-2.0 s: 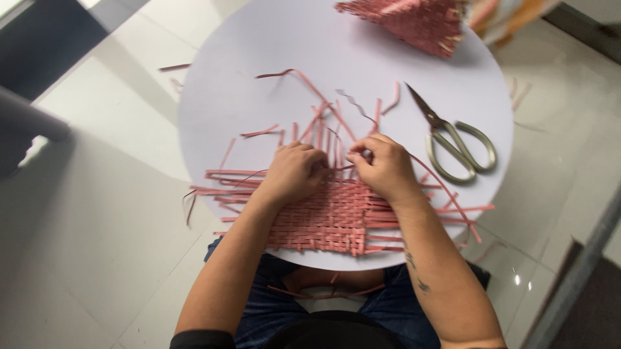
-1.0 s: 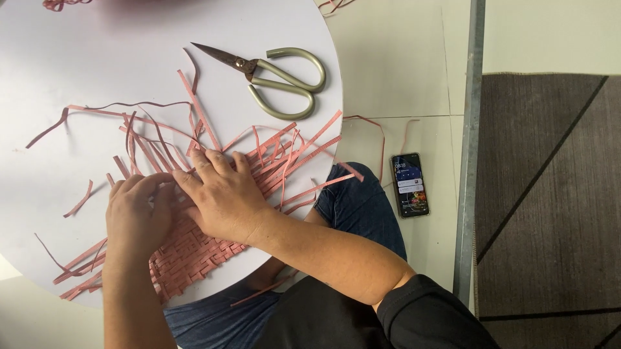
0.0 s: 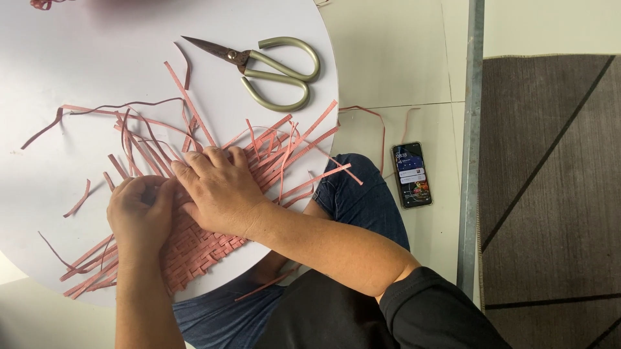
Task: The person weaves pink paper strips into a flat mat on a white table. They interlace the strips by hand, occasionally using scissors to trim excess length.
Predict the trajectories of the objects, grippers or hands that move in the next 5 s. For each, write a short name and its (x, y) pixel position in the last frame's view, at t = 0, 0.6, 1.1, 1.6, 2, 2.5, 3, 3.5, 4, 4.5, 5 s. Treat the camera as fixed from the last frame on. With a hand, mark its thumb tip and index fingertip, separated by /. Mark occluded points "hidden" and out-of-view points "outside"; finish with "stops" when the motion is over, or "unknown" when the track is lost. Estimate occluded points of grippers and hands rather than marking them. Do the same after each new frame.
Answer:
pink woven paper mat: (199, 238) (198, 238) (199, 236) (200, 237) (200, 236) (199, 234) (211, 222) (217, 222) (221, 217) (214, 220) (211, 223)
long pink paper strip: (170, 177) (169, 178) (168, 178) (170, 178) (169, 177) (162, 178) (177, 158) (173, 163) (179, 160) (169, 158) (169, 173)
left hand: (172, 179)/(166, 186) (168, 182)/(160, 186) (165, 185)/(160, 187) (164, 182)/(160, 186) (164, 182)/(161, 186) (146, 174)/(151, 177) (155, 161)/(168, 161) (161, 171)/(159, 168) (164, 163)/(153, 163) (156, 170)/(158, 169) (152, 186)/(153, 176)
right hand: (184, 204)/(177, 163) (181, 201)/(173, 166) (184, 171)/(173, 170) (185, 170)/(181, 176) (185, 171)/(180, 175) (180, 169)/(178, 174) (190, 163)/(183, 166) (185, 164)/(183, 165) (192, 166)/(191, 164) (190, 161)/(193, 160) (184, 168)/(182, 167)

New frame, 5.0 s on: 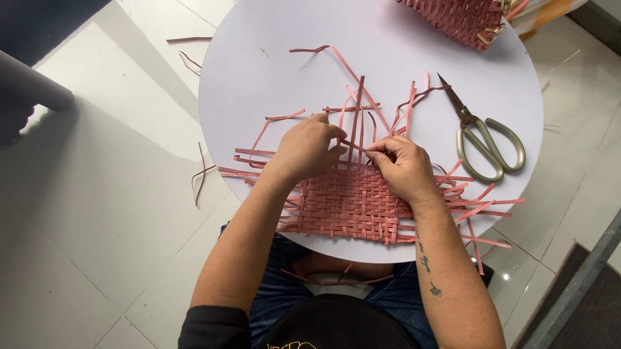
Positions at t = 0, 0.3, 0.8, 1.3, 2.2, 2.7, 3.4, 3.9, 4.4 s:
long pink paper strip: (355, 146) (354, 151) (348, 152) (334, 148) (338, 149) (335, 145) (334, 146) (311, 146) (317, 147)
left hand: (338, 146)/(341, 139) (340, 151)/(340, 149) (321, 149)/(318, 151) (325, 143)/(323, 144) (331, 137)/(326, 140) (319, 144)/(329, 138) (302, 142)/(303, 144) (301, 143)/(303, 144) (319, 127)/(315, 106)
right hand: (369, 152)/(367, 150) (367, 154)/(365, 148) (365, 157)/(368, 139) (345, 152)/(341, 146) (349, 149)/(347, 150) (347, 148)/(345, 149) (338, 164)/(345, 146) (318, 150)/(316, 144) (323, 146)/(320, 145)

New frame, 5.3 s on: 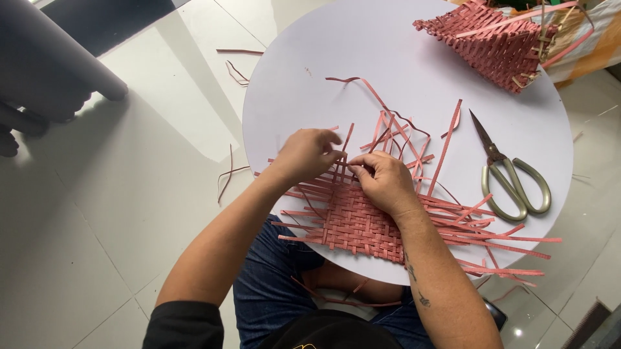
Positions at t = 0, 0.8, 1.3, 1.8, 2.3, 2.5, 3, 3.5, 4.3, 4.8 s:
long pink paper strip: (344, 164) (342, 156) (349, 152) (351, 153) (346, 170) (343, 169) (345, 169) (344, 170) (346, 169) (338, 172)
left hand: (339, 153)/(340, 142) (325, 147)/(323, 135) (339, 129)/(335, 125) (347, 123)/(347, 118) (332, 159)/(332, 151) (320, 161)/(319, 157) (351, 137)/(345, 135) (342, 139)/(340, 134) (347, 145)/(344, 136) (318, 155)/(323, 157)
right hand: (352, 167)/(349, 164) (354, 163)/(361, 170) (354, 168)/(364, 176) (353, 168)/(361, 174) (354, 163)/(363, 173) (354, 163)/(363, 174) (351, 174)/(359, 178) (350, 174)/(356, 176) (347, 181)/(355, 172) (346, 182)/(355, 173)

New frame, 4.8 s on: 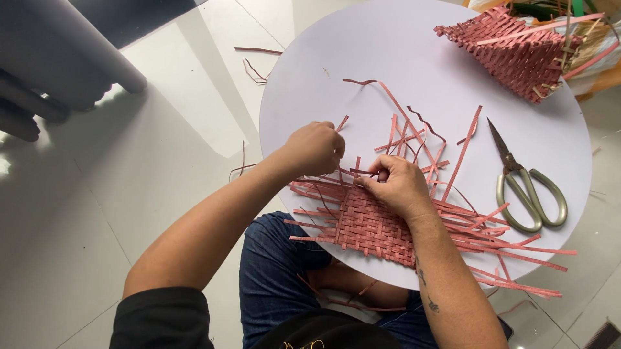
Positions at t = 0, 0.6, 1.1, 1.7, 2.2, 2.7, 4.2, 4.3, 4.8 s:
pink woven paper mat: (378, 226) (379, 226) (378, 227) (378, 226) (379, 227) (377, 225) (354, 219) (357, 223) (376, 226)
long pink paper strip: (351, 174) (350, 174) (362, 176) (357, 175) (366, 180) (353, 169) (349, 166) (356, 166) (369, 172)
left hand: (333, 156)/(338, 157) (329, 166)/(333, 157) (349, 161)/(353, 158) (343, 189)/(342, 172) (340, 185)/(344, 174) (341, 166)/(338, 167) (335, 166)/(326, 170) (334, 166)/(321, 170) (339, 168)/(338, 165)
right hand: (360, 184)/(369, 176) (361, 184)/(369, 175) (356, 184)/(371, 176) (369, 177)/(366, 171) (385, 157)/(385, 149) (364, 171)/(360, 168) (351, 180)/(369, 164) (349, 198)/(384, 160) (362, 212)/(398, 174)

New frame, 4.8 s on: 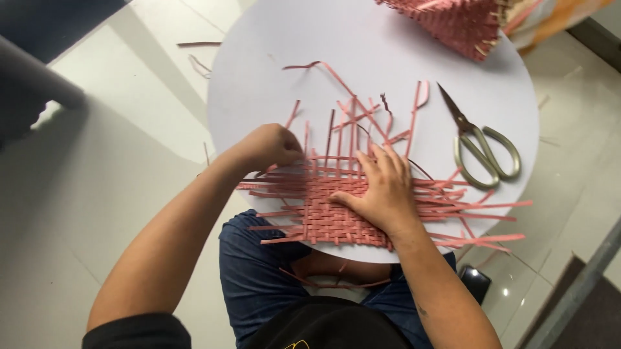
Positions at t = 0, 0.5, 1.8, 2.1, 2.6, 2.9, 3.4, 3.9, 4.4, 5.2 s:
long pink paper strip: (330, 158) (324, 165) (350, 166) (356, 165) (357, 167) (356, 168) (352, 171) (352, 173) (345, 176) (335, 178)
left hand: (300, 159)/(299, 155) (295, 166)/(293, 167) (339, 191)/(339, 164) (334, 191)/(339, 174) (334, 191)/(338, 179) (337, 188)/(340, 177) (336, 192)/(338, 181) (333, 192)/(337, 181) (330, 193)/(330, 188) (319, 199)/(309, 190)
right hand: (329, 200)/(359, 156) (331, 198)/(356, 156) (343, 201)/(358, 160) (375, 172)/(373, 162) (375, 167)/(377, 171) (381, 176)/(380, 179) (357, 198)/(358, 174) (365, 193)/(364, 182) (355, 190)/(354, 173) (355, 191)/(356, 176)

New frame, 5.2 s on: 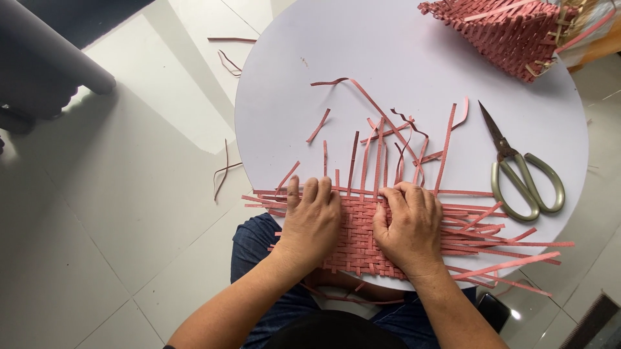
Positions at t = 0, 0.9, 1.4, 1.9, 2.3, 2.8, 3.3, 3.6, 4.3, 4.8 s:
pink woven paper mat: (363, 236) (377, 234) (379, 236) (383, 234) (383, 235) (394, 232) (392, 235) (386, 236) (393, 232) (397, 233)
long pink paper strip: (361, 192) (379, 196) (380, 201) (388, 197) (387, 198) (399, 199) (399, 199) (399, 199) (399, 199) (389, 194)
left hand: (342, 212)/(333, 202) (372, 216)/(368, 203) (369, 218)/(368, 208) (382, 211)/(371, 202) (382, 214)/(370, 204) (389, 212)/(377, 201) (396, 237)/(389, 203) (412, 238)/(397, 202) (412, 239)/(398, 199) (394, 228)/(393, 190)
right hand: (380, 209)/(383, 193) (384, 210)/(385, 196) (392, 208)/(391, 199) (395, 210)/(405, 196) (395, 211)/(407, 204) (507, 312)/(534, 304) (464, 313)/(496, 337) (462, 322)/(496, 344) outside (405, 214)/(411, 189)

